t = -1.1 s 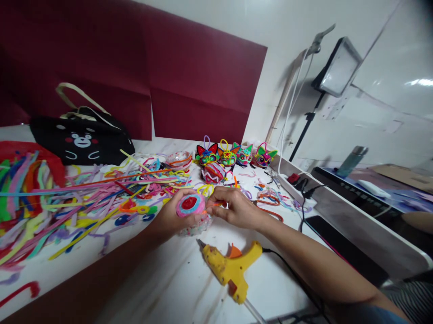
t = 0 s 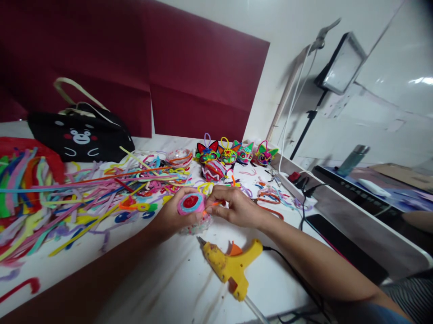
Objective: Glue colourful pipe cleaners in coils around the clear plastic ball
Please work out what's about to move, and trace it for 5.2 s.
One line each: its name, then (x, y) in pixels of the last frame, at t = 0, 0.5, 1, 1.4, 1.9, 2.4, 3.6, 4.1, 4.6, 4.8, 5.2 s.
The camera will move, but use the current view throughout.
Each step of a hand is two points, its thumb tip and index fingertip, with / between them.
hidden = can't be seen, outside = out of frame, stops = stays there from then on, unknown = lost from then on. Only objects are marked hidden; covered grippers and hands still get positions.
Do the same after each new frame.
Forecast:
clear plastic ball with pipe cleaner coils: (193, 211) (193, 210) (192, 210) (192, 210) (193, 214) (196, 218) (198, 225) (199, 225) (198, 218) (197, 211) (191, 202)
orange pipe cleaner: (215, 204) (216, 206) (216, 207) (216, 205) (217, 204) (219, 206) (209, 223) (210, 219) (208, 208) (208, 198) (199, 188)
left hand: (202, 214)/(197, 195) (202, 212)/(196, 194) (201, 214)/(196, 196) (200, 216)/(196, 195) (200, 221)/(198, 198) (202, 227)/(202, 202) (204, 236)/(206, 206) (203, 230)/(207, 205) (200, 221)/(203, 198) (196, 213)/(197, 192) (189, 202)/(189, 187)
right hand: (207, 211)/(207, 212) (209, 210)/(208, 211) (209, 212)/(208, 212) (210, 210)/(208, 210) (210, 210)/(209, 210) (212, 215)/(212, 211) (213, 223)/(217, 213) (212, 221)/(215, 210) (212, 207)/(214, 201) (212, 198)/(218, 194) (248, 237)/(228, 234)

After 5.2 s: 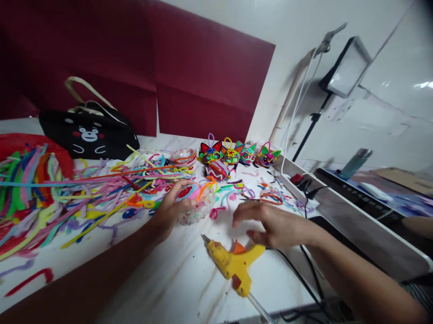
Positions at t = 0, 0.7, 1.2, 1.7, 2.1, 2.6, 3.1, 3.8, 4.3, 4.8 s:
clear plastic ball with pipe cleaner coils: (196, 200) (199, 199) (198, 199) (202, 226) (204, 236) (206, 236) stops
orange pipe cleaner: (204, 187) (205, 183) (207, 185) (223, 225) (231, 235) (232, 236) (232, 237) (235, 239) stops
yellow hot glue gun: (234, 263) (231, 266) (252, 246) (270, 250) (271, 263) (258, 285) (250, 280) (251, 277) (254, 274) (252, 278)
left hand: (195, 201)/(195, 186) (199, 192)/(197, 183) (204, 200)/(197, 183) (206, 241)/(212, 206) (204, 256)/(216, 217) (207, 266)/(220, 224) (203, 260)/(220, 225) (206, 259)/(219, 230) (206, 261)/(219, 230) unknown
right hand: (252, 236)/(233, 232) (244, 268)/(233, 259) (251, 257)/(247, 246) (266, 260)/(261, 252) (271, 275)/(261, 262) (258, 297)/(253, 286) (250, 287)/(247, 282) (249, 283)/(255, 284) (254, 276)/(258, 279) (252, 277)/(256, 285)

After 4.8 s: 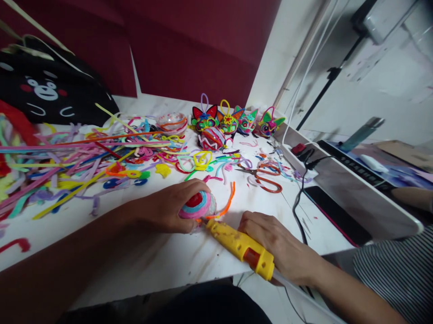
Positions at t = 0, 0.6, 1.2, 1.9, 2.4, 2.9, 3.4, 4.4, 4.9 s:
yellow hot glue gun: (241, 246) (246, 235) (249, 233) (248, 233) (246, 244) (248, 238) (246, 242) (247, 240) (248, 234)
right hand: (241, 244)/(245, 250) (248, 241)/(253, 240) (249, 238)/(253, 238) (246, 239)/(253, 240) (245, 242)/(249, 247) (245, 242)/(251, 244) (245, 242)/(251, 246) (245, 241)/(252, 245) (248, 235)/(253, 240)

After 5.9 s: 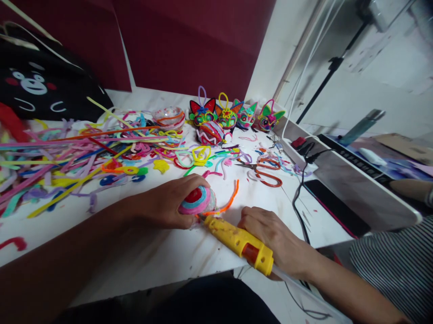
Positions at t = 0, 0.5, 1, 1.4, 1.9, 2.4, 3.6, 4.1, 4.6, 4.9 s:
orange pipe cleaner: (230, 203) (231, 200) (233, 198) (232, 198) (227, 206) (227, 205) (213, 209) (220, 205) (219, 193) (215, 191)
yellow hot glue gun: (241, 241) (248, 227) (246, 222) (245, 227) (258, 207) (256, 194) (258, 209) stops
left hand: (191, 220)/(208, 192) (194, 222)/(208, 194) (193, 220)/(208, 194) (195, 221)/(208, 190) (193, 219)/(207, 189) (194, 219)/(207, 190) (198, 226)/(210, 194) (199, 222)/(209, 194) stops
right hand: (241, 238)/(247, 246) (247, 230)/(253, 233) (247, 226)/(253, 229) (248, 228)/(251, 232) (261, 216)/(260, 214) (268, 203)/(258, 190) (211, 214)/(208, 216) (213, 210)/(212, 210) (219, 196)/(216, 199) (220, 194)/(214, 196)

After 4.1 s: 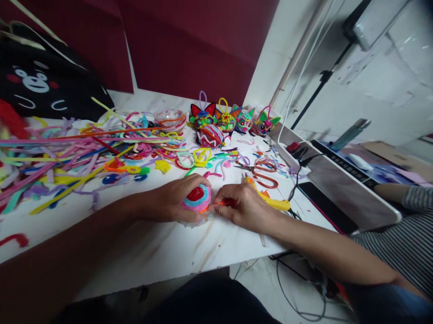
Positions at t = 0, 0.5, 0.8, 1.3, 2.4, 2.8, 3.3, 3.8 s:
orange pipe cleaner: (221, 203) (219, 193) (215, 191) (212, 189) (211, 183) (210, 171) (203, 174) (207, 168)
yellow hot glue gun: (269, 201) (269, 201) (269, 201) (269, 201) (269, 201) (269, 201) (264, 198) (260, 194)
right hand: (214, 208)/(213, 209) (220, 196)/(217, 198) (220, 193)/(215, 195) (218, 188)/(212, 192) (205, 175)/(210, 171) (207, 179)/(217, 178) (207, 183)/(217, 181) (258, 194)/(255, 197)

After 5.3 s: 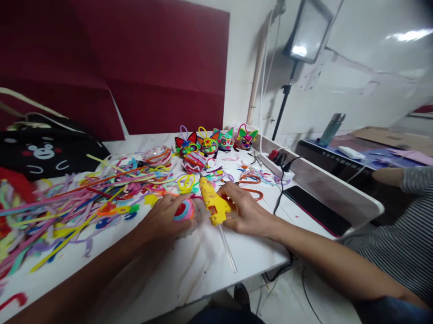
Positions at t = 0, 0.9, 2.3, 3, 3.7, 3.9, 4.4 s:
yellow hot glue gun: (215, 202) (214, 215) (218, 226) (221, 232) (224, 232) stops
left hand: (190, 220)/(188, 200) (189, 227)/(191, 205) (185, 233)/(192, 203) stops
right hand: (224, 217)/(217, 204) (223, 229)/(215, 218) (220, 241)/(223, 238) (221, 243)/(220, 239) (225, 243)/(223, 239) (225, 237)/(225, 235) (227, 240)/(223, 236)

